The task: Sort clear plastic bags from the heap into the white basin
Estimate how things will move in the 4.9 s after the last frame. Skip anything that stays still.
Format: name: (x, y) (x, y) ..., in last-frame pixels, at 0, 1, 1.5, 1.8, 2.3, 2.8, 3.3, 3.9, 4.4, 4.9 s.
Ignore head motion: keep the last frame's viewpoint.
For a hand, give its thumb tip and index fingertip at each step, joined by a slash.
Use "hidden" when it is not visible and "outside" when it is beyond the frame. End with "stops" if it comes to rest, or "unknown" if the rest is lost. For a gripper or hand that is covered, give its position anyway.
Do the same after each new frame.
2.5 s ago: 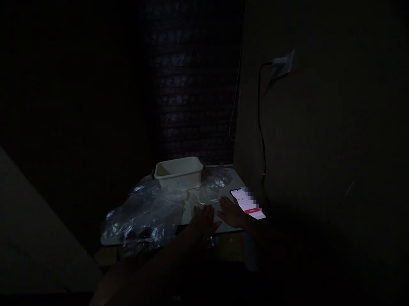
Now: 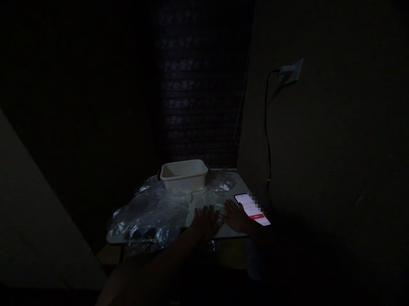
right hand: (221, 215)/(223, 204) (221, 217)/(222, 205) (221, 217)/(222, 206) (221, 217)/(222, 206) (223, 213)/(222, 204) (224, 214)/(224, 203) (225, 215)/(225, 204) (226, 216)/(225, 204) (226, 214)/(226, 204) (232, 218)/(222, 208)

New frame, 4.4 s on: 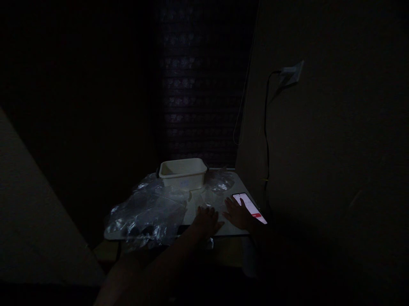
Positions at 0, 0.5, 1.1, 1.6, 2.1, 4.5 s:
left hand: (224, 223)/(219, 214) (209, 242)/(211, 214) (202, 234)/(211, 222) (207, 222)/(211, 214) (195, 222)/(198, 219) (213, 223)/(207, 210)
right hand: (224, 213)/(224, 203) (229, 218)/(220, 207) (233, 243)/(223, 214) (224, 219)/(219, 217) (221, 217)/(221, 218) unknown

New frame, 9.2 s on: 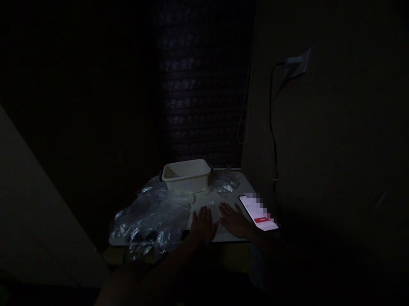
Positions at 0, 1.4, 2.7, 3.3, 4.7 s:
right hand: (220, 219)/(218, 207) (221, 219)/(221, 206) (222, 216)/(224, 203) (225, 209)/(228, 198) (231, 194)/(226, 190)

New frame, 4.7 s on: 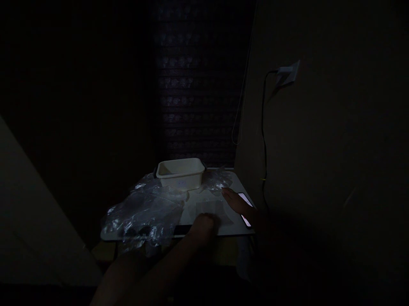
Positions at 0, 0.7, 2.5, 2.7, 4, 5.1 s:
clear plastic bag: (210, 212) (215, 207) (206, 201) (205, 201) (208, 204) (209, 211)
left hand: (214, 228)/(215, 229) (211, 209)/(211, 211) (193, 202)/(197, 197) (194, 203)/(196, 199) unknown
right hand: (222, 194)/(218, 189) (230, 184)/(223, 188) (221, 199)/(217, 194) (222, 200)/(219, 196) (225, 201)/(223, 194) (215, 212)/(217, 203)

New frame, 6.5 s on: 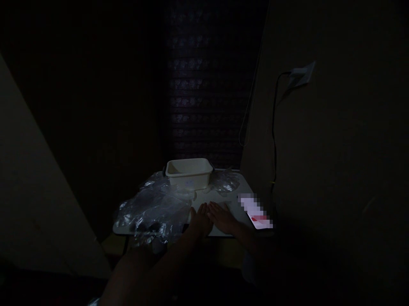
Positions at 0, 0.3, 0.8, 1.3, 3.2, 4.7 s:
right hand: (209, 216)/(206, 206) (215, 215)/(213, 205) (222, 212)/(222, 203) (231, 205)/(229, 203) (222, 202)/(220, 202) (227, 190)/(215, 199)

